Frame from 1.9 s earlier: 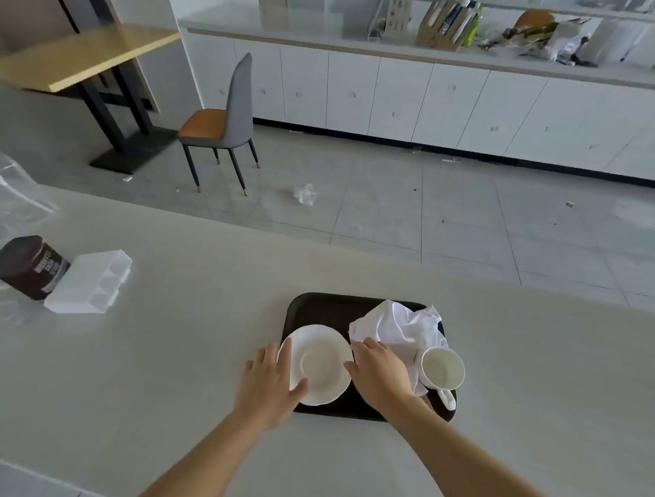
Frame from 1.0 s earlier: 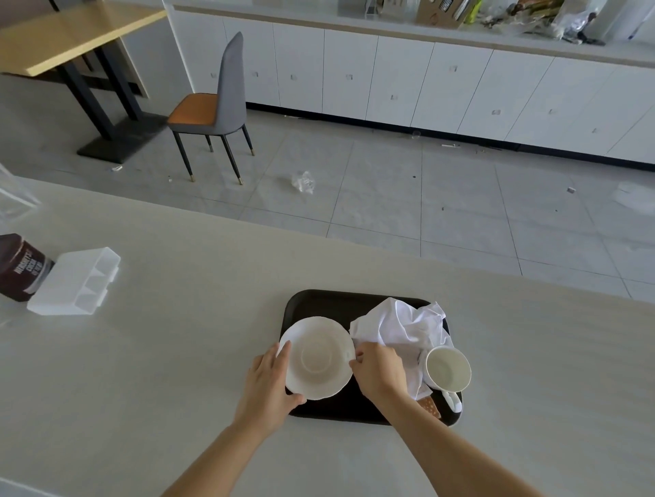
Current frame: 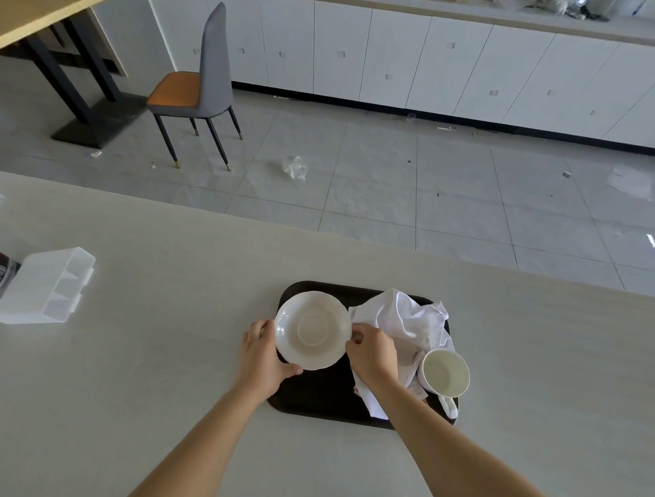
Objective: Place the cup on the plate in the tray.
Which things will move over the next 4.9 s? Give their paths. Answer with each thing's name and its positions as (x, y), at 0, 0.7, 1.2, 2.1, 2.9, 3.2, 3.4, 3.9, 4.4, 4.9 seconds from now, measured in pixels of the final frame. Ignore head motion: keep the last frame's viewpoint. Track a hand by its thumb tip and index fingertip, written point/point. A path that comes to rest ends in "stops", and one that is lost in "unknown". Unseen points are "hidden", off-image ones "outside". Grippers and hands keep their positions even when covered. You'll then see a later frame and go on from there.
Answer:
white saucer: (312, 330) (313, 319) (314, 313) stops
white cup: (443, 374) (443, 374) (443, 374) (443, 374) (443, 374) (442, 371) (441, 368) (423, 340) (326, 305) (326, 301)
left hand: (301, 369)/(280, 323) (306, 354)/(284, 314) (304, 345)/(278, 304) (304, 343)/(276, 302) (249, 359)/(248, 334) (249, 354)/(244, 328) (251, 354)/(245, 328) stops
right hand: (356, 347)/(345, 345) (358, 345)/(343, 341) (359, 347)/(351, 347) (342, 341)/(351, 345) (448, 412)/(458, 397) (440, 408)/(455, 417) (442, 399)/(448, 421) (422, 375)/(422, 392) (332, 324)/(333, 340) (323, 318)/(323, 336)

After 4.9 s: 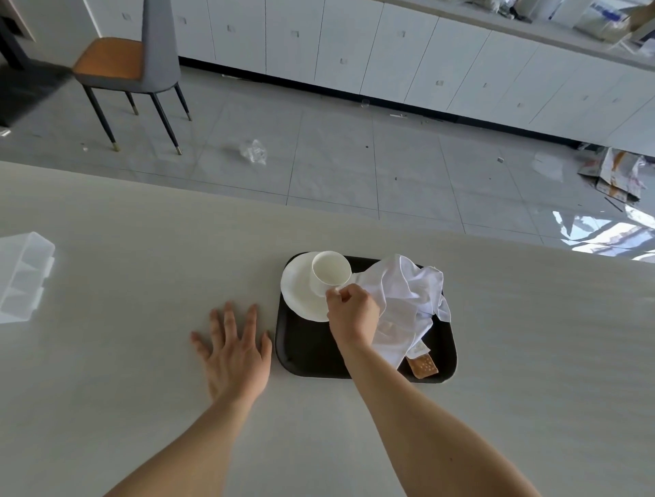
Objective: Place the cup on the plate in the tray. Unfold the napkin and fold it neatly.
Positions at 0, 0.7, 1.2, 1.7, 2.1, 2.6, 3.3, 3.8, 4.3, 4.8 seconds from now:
white cup: (331, 274) (323, 278) (323, 277) (323, 277) (318, 279) stops
white cloth napkin: (402, 302) (402, 302) (402, 302) (402, 302) (402, 302) (399, 304) (442, 286) (599, 336) (589, 376) (563, 373)
left hand: (261, 335)/(248, 309) (261, 334)/(248, 308) (262, 335)/(248, 308) (263, 334)/(249, 307) (322, 351)/(320, 340) (390, 341)/(374, 337) (410, 307)/(406, 285) (533, 337)/(546, 318) (551, 386)/(541, 372) (528, 399)/(519, 363)
right hand: (334, 289)/(336, 306) (312, 298)/(323, 308) (314, 303)/(323, 311) (323, 305)/(333, 313) (406, 322)/(406, 321) (413, 300)/(438, 255) (480, 279)/(481, 275) outside outside (636, 388)/(629, 393)

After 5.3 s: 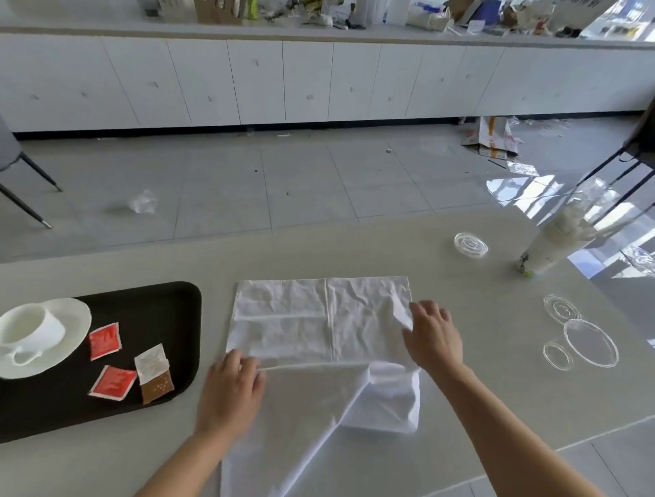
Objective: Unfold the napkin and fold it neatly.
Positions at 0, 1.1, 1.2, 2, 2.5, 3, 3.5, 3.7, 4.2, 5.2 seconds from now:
white cloth napkin: (319, 367) (308, 356) (313, 359) (320, 369) (327, 368) (327, 368) (328, 376) (325, 370) (327, 364) (321, 333)
left hand: (258, 373)/(253, 378) (278, 347)/(254, 319) (277, 346)/(253, 320) (283, 379)/(264, 345) (259, 427)/(260, 404) outside outside (211, 481)/(215, 472) (217, 426)/(218, 419) (222, 302)/(224, 310)
right hand: (408, 330)/(411, 311) (399, 362)/(405, 373) (416, 351)/(417, 360) (390, 409)/(393, 371) (400, 422)/(401, 385) (455, 460)/(433, 436) (460, 456)/(458, 458) (460, 440)/(458, 438) (446, 388)/(446, 374) (398, 272)/(400, 277)

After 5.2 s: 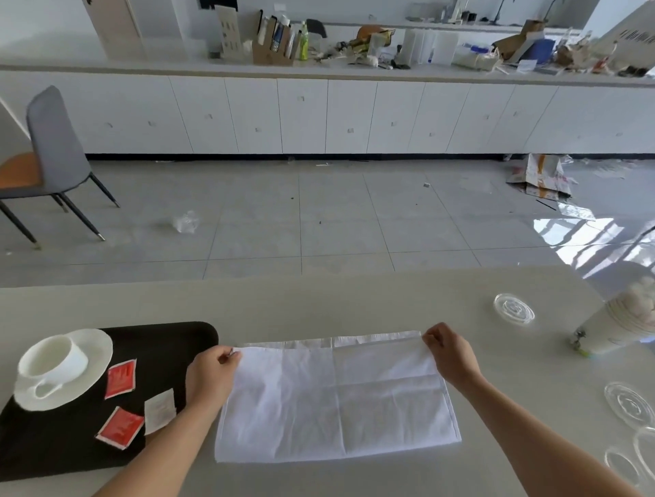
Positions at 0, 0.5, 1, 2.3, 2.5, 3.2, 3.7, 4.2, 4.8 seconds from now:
white cloth napkin: (337, 397) (337, 395) (336, 395) (341, 404) (342, 403) (351, 401) (375, 402) (398, 400) (397, 399)
left hand: (237, 354)/(237, 362) (234, 352)/(229, 368) (294, 384)/(278, 355) (253, 455)/(224, 455) (248, 454)/(229, 456) (268, 414)/(270, 417) (363, 415)/(368, 406) (446, 438)/(456, 430) (433, 437)/(425, 427)
right hand: (428, 338)/(430, 344) (417, 330)/(419, 333) (333, 374)/(340, 341) (408, 416)/(430, 379) (409, 416)/(431, 378) (404, 409)/(424, 375) (353, 358)/(356, 361) (429, 368)/(430, 367) (436, 378)/(441, 366)

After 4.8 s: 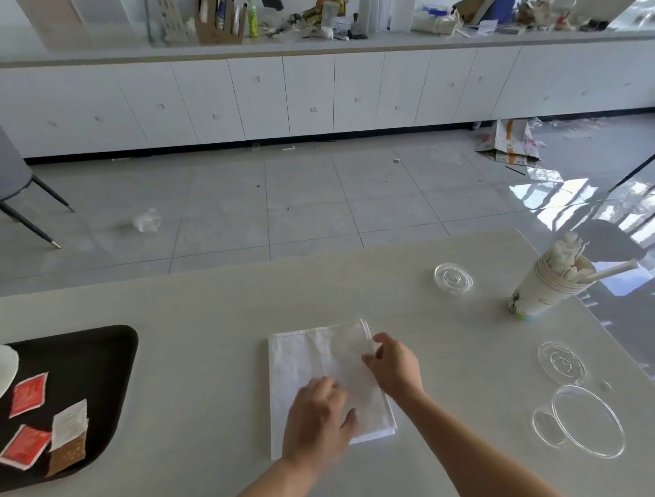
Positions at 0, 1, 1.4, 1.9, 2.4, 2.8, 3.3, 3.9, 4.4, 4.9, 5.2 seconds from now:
white cloth napkin: (327, 382) (320, 388) (323, 393) (319, 400) (318, 422) (316, 415) (316, 416) (312, 408) (313, 399) stops
left hand: (351, 418)/(345, 408) (300, 429)/(295, 402) (277, 478)/(273, 466) (268, 475)/(264, 477) outside/(275, 457) (271, 454)/(279, 434) (261, 432)/(245, 454) (259, 415)/(256, 431) (259, 408)/(255, 416) (296, 400)/(282, 365) (298, 406)/(278, 370)
right hand: (366, 357)/(373, 344) (351, 397)/(361, 362) (370, 455)/(370, 424) (369, 456)/(368, 422) (381, 453)/(375, 456) (376, 444)/(381, 443) (371, 420)/(381, 417) (363, 385)/(377, 392) (360, 370)/(371, 371) (327, 388)/(341, 349) (331, 395)/(351, 357)

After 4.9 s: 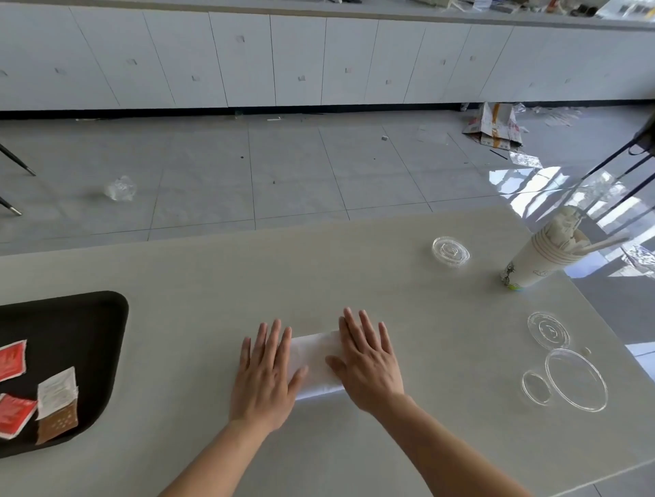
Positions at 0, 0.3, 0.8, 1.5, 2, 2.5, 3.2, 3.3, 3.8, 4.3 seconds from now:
white cloth napkin: (317, 364) (318, 365) (321, 365) (324, 367) (321, 363) (321, 366) (329, 363) (337, 362) stops
left hand: (301, 366)/(285, 332) (301, 371)/(280, 337) (264, 390)/(248, 369) (275, 377)/(268, 389) (271, 382)/(263, 378) (274, 378)/(278, 376) (301, 352)/(300, 343) (320, 352)/(321, 344) (356, 358)/(359, 367) (379, 417)/(365, 371)
right hand: (331, 354)/(344, 316) (335, 361)/(353, 325) (311, 359)/(315, 331) (317, 346)/(317, 333) (320, 356)/(317, 345) (310, 371)/(297, 375) (363, 368)/(369, 377) (363, 368)/(370, 377) (367, 367)/(364, 371) (350, 340)/(356, 323)

